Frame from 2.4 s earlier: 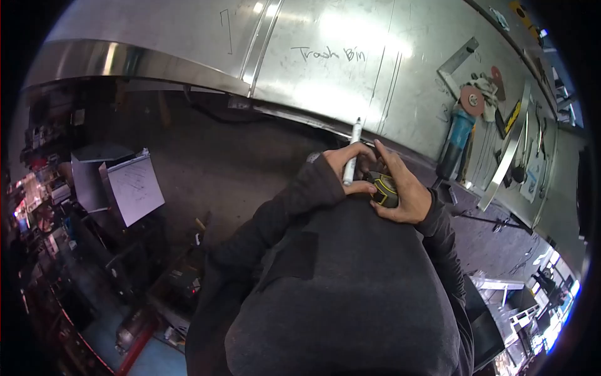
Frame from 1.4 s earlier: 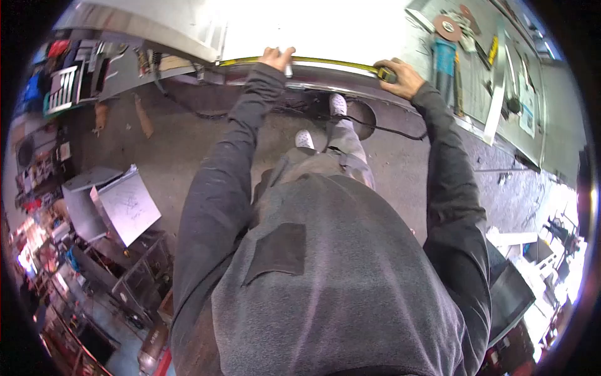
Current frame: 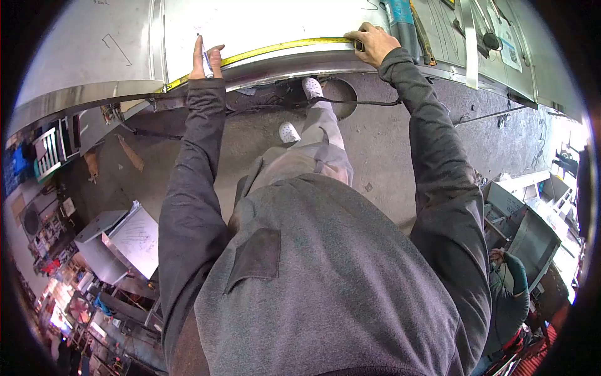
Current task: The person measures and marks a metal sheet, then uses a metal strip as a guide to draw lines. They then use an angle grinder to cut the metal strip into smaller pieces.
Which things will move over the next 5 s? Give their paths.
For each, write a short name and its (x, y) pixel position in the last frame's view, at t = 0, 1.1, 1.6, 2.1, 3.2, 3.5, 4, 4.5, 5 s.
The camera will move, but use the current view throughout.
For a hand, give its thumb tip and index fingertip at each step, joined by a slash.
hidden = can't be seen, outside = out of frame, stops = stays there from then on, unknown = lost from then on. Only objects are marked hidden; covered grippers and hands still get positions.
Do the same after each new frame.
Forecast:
white marker pen: (205, 58) (181, 44) (190, 35) outside outside outside outside outside outside
yellow and black tape measure: (360, 42) outside hidden hidden hidden outside outside outside outside
left hand: (217, 50)/(202, 38) (189, 32)/(183, 18) (193, 23)/(188, 30) outside unknown
right hand: (359, 47)/(348, 32) outside unknown

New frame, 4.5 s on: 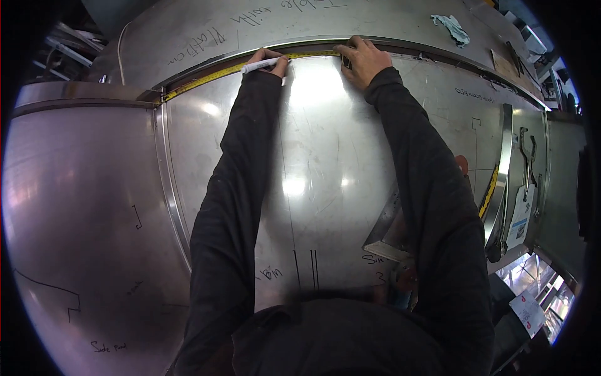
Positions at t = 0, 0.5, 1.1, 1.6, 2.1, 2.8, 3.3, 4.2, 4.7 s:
white marker pen: (264, 64) (265, 61) (201, 255) (235, 334) outside (322, 348) (325, 337) (317, 330) (321, 328)
yellow and black tape measure: (347, 60) (382, 89) (424, 133) (483, 199) stops
long flat metal strip: (503, 169) (503, 169) (503, 169) (493, 181) (536, 160) (329, 285) (330, 248) (325, 242) (326, 243)
left hand: (288, 57)/(281, 58) (289, 57)/(282, 58) (203, 237)/(205, 222) (228, 323)/(228, 311) outside (321, 341)/(318, 341) (327, 328)/(324, 328) (318, 321)/(321, 318) (323, 318)/(325, 316)

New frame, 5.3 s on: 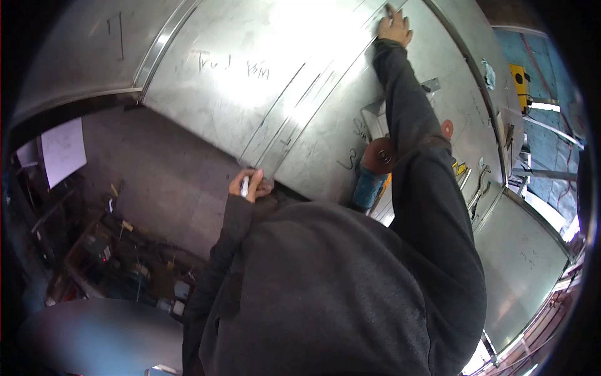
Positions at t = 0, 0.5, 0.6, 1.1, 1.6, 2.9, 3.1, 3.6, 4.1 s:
white marker pen: (245, 186) (245, 187) (246, 188) (244, 186) (242, 184) (165, 188) (140, 183) (140, 189) (208, 226)
yellow and black tape measure: (454, 167) (454, 167) (454, 167) (454, 167) (454, 167) (454, 167) (453, 165) (448, 160) (386, 195)
long flat metal strip: (317, 89) (334, 72) (334, 73) (316, 95) (315, 94) (354, 96) stops
left hand: (260, 171)/(261, 175) (261, 170)/(262, 175) (261, 170)/(262, 175) (259, 170)/(260, 173) (259, 167)/(259, 173) (174, 167)/(183, 161) (146, 156)/(157, 138) (161, 150)/(163, 119) (229, 228)/(223, 204)
right hand: (385, 18)/(388, 4) (387, 21)/(391, 7) (387, 21)/(391, 7) (386, 18)/(386, 6) (387, 18)/(390, 7) (446, 93)/(461, 89) (444, 144)/(459, 141) (444, 155)/(458, 161) (392, 190)/(403, 172)

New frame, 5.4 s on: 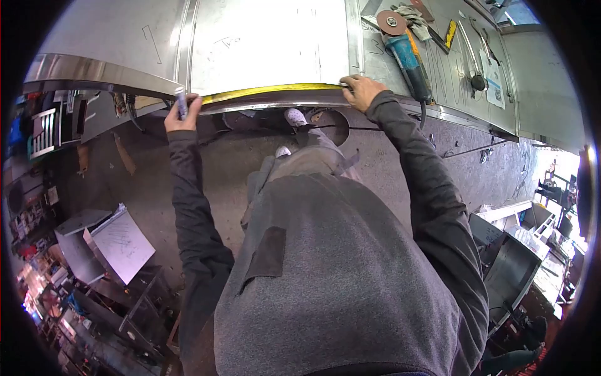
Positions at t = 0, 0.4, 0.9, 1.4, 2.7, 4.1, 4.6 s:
white marker pen: (182, 103) (250, 79) (261, 74) (259, 75) (235, 125) (319, 97) (312, 102)
yellow and black tape measure: (347, 86) (338, 88) (350, 77) (350, 77) (408, 3) hidden hidden
long flat metal strip: (354, 28) (354, 28) (354, 28) (354, 28) (354, 28) (311, 16) (324, 25)
left hand: (198, 100)/(192, 95) (248, 83)/(248, 69) (262, 76)/(254, 71) (258, 77)/(253, 70) (239, 118)/(238, 112) (332, 89)/(328, 95) (326, 95)/(323, 102)
right hand: (345, 89)/(343, 79) (337, 86)/(338, 84) (346, 80)/(349, 72) (349, 81)/(347, 74) (399, 8)/(402, 5) outside outside

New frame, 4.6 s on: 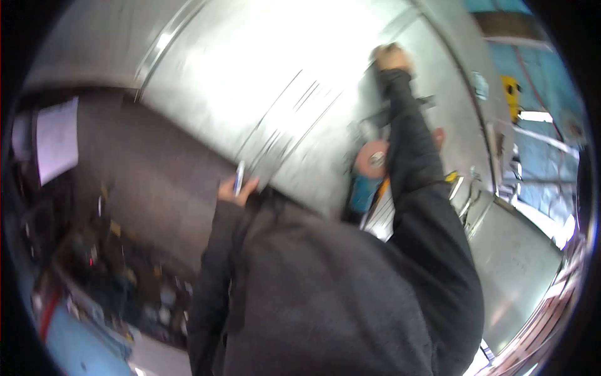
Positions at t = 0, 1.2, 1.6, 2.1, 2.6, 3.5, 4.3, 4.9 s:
white marker pen: (239, 179) (232, 172) (231, 167) (229, 166) stops
long flat metal strip: (324, 97) (322, 92) (318, 93) (332, 76) (328, 77) (317, 93) (316, 96) (330, 73)
left hand: (256, 182)/(250, 184) (253, 173)/(249, 174) stops
right hand: (380, 48)/(392, 48) (382, 30)/(388, 17) (376, 29)/(385, 17) (381, 33)/(388, 18) (379, 32)/(388, 18) (379, 32)/(386, 17) (379, 31)/(384, 18) (384, 29)/(389, 18)

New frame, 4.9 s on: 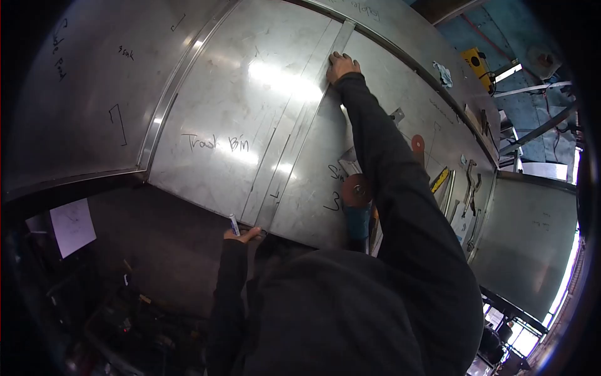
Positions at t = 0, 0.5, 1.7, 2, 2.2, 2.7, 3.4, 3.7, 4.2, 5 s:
white marker pen: (234, 225) (234, 227) (212, 228) (206, 122) (283, 43) (332, 18) (322, 33) (299, 69) (261, 159) (173, 317)
long flat metal strip: (300, 122) (300, 123) (300, 125) (299, 131) (302, 124) (318, 97) (310, 107) (304, 123) (297, 137) (330, 167)
left hand: (258, 228)/(251, 229) (258, 229)/(251, 229) (221, 225)/(228, 231) (216, 108)/(224, 118) (294, 35)/(292, 40) (339, 17)/(332, 20) (329, 31)/(317, 40) (308, 64)/(303, 74) (266, 150)/(267, 148) (174, 314)/(170, 305)
right hand: (333, 66)/(334, 52) (331, 72)/(339, 60) (318, 95)/(325, 56) (313, 99)/(328, 69) (314, 94)/(333, 60) (319, 86)/(334, 60) (321, 83)/(334, 62) (315, 97)/(333, 58) (319, 99)/(330, 63) (283, 171)/(283, 153)

